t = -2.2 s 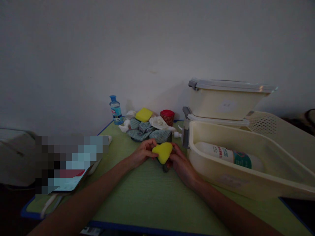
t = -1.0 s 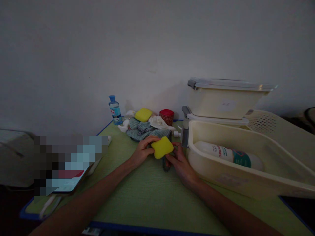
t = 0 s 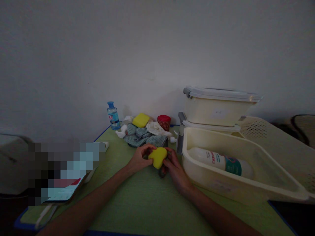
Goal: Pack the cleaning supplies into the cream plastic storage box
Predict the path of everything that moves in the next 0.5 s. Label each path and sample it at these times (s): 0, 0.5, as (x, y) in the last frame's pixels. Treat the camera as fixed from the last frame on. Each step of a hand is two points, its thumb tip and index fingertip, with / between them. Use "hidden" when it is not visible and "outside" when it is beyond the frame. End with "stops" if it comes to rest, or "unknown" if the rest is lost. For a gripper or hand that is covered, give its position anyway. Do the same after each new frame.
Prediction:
left hand: (153, 160)/(156, 151) (155, 172)/(160, 148)

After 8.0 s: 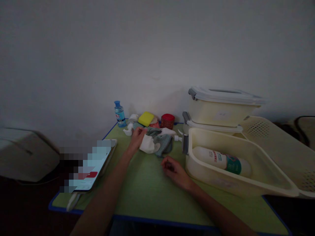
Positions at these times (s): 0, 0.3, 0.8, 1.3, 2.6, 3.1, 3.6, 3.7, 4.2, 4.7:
crumpled white wipe: (148, 144) (150, 153) (139, 125) hidden hidden hidden hidden hidden hidden hidden
gray-green cleaning cloth: (163, 143) (163, 143) (163, 143) (159, 144) (158, 155) (157, 159) (152, 158) (152, 160) (157, 171) (153, 157)
left hand: (151, 131)/(148, 131) (156, 148)/(156, 142) (135, 123)/(128, 119) (149, 140)/(147, 131) (157, 137)/(158, 135) (161, 149)/(161, 146) (153, 135)/(157, 136) (153, 135)/(160, 140) (140, 142)/(145, 138) (114, 120)/(117, 119)
right hand: (165, 171)/(163, 168) (165, 169)/(163, 168) (166, 169)/(162, 169) (167, 169)/(159, 165) (168, 154)/(166, 147) (165, 153)/(167, 141) (163, 156)/(162, 148) (164, 155)/(160, 150) (171, 154)/(168, 152) (186, 129)/(191, 134)

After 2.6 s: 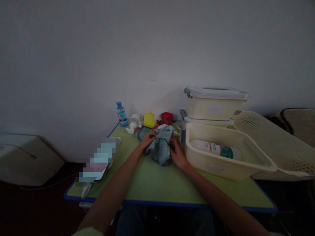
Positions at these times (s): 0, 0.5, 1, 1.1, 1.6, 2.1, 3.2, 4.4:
gray-green cleaning cloth: (159, 149) (158, 153) (154, 152) (154, 153) (158, 160) (154, 147) (151, 198) (150, 175)
left hand: (158, 134)/(158, 132) (162, 143)/(161, 141) (154, 131)/(157, 132) (154, 130)/(160, 135) (143, 135)/(148, 132) (119, 117)/(122, 116) (105, 215)/(110, 221) (131, 156)/(137, 152)
right hand: (168, 147)/(166, 141) (165, 146)/(167, 136) (164, 148)/(162, 142) (164, 147)/(161, 143) (170, 143)/(168, 142) (182, 120)/(186, 125) (192, 223)/(187, 232) (175, 158)/(170, 156)

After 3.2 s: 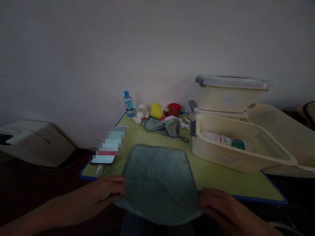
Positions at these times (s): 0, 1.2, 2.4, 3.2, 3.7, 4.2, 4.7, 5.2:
gray-green cleaning cloth: (160, 182) (158, 163) (161, 164) (158, 163) (157, 164) (156, 165) (158, 166) (158, 167)
left hand: (119, 193)/(124, 199) (139, 144)/(144, 141) (152, 162)/(154, 148) (142, 146)/(143, 142) (142, 147)/(141, 146) (138, 144)/(140, 145) stops
right hand: (203, 207)/(197, 214) (184, 148)/(178, 146) (170, 163)/(171, 150) (170, 149)/(169, 147) (170, 149)/(168, 147) (170, 149)/(168, 147) (174, 148)/(173, 152) (178, 149)/(175, 151)

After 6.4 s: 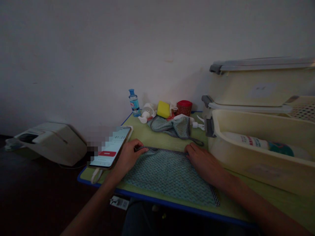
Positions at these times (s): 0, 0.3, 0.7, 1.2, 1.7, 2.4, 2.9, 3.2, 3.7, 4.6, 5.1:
gray-green cleaning cloth: (165, 175) (165, 173) (167, 173) (167, 173) (169, 169) (170, 160) (173, 165) (175, 157) (172, 139) (170, 165) (167, 164)
left hand: (147, 147)/(144, 149) (144, 143)/(141, 148) (144, 142)/(140, 146) (144, 142)/(141, 146) (140, 140)/(137, 143) (136, 138)/(131, 140) (132, 143)/(128, 145) (132, 136)/(129, 138) (129, 131)/(129, 130) (148, 158)/(156, 157) (166, 167)/(164, 148)
right hand: (192, 154)/(188, 157) (193, 155)/(189, 157) (204, 164)/(205, 166) (204, 171)/(207, 175) (211, 166)/(219, 173) (224, 160)/(218, 157) (231, 171)/(238, 179) (233, 154)/(235, 162) (229, 156)/(219, 153) (205, 170)/(185, 163) (170, 168)/(167, 152)

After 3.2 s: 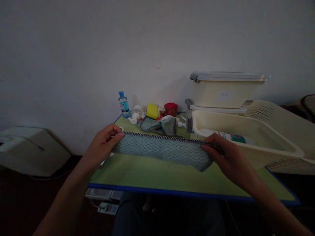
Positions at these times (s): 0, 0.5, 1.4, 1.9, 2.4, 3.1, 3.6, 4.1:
gray-green cleaning cloth: (161, 148) (159, 134) (158, 157) (156, 159) (156, 159) (157, 158) (154, 160) (158, 161)
left hand: (124, 134)/(121, 136) (121, 130)/(121, 129) (139, 154)/(146, 153) (155, 161)/(153, 145) (155, 165)/(155, 147) (147, 165)/(144, 148) (125, 162)/(125, 159) (131, 163)/(126, 160)
right hand: (202, 143)/(205, 149) (200, 145)/(194, 143) (185, 158)/(170, 154) (158, 162)/(156, 149) (157, 165)/(157, 147) (167, 163)/(168, 147) (171, 165)/(171, 149) (183, 176)/(179, 162)

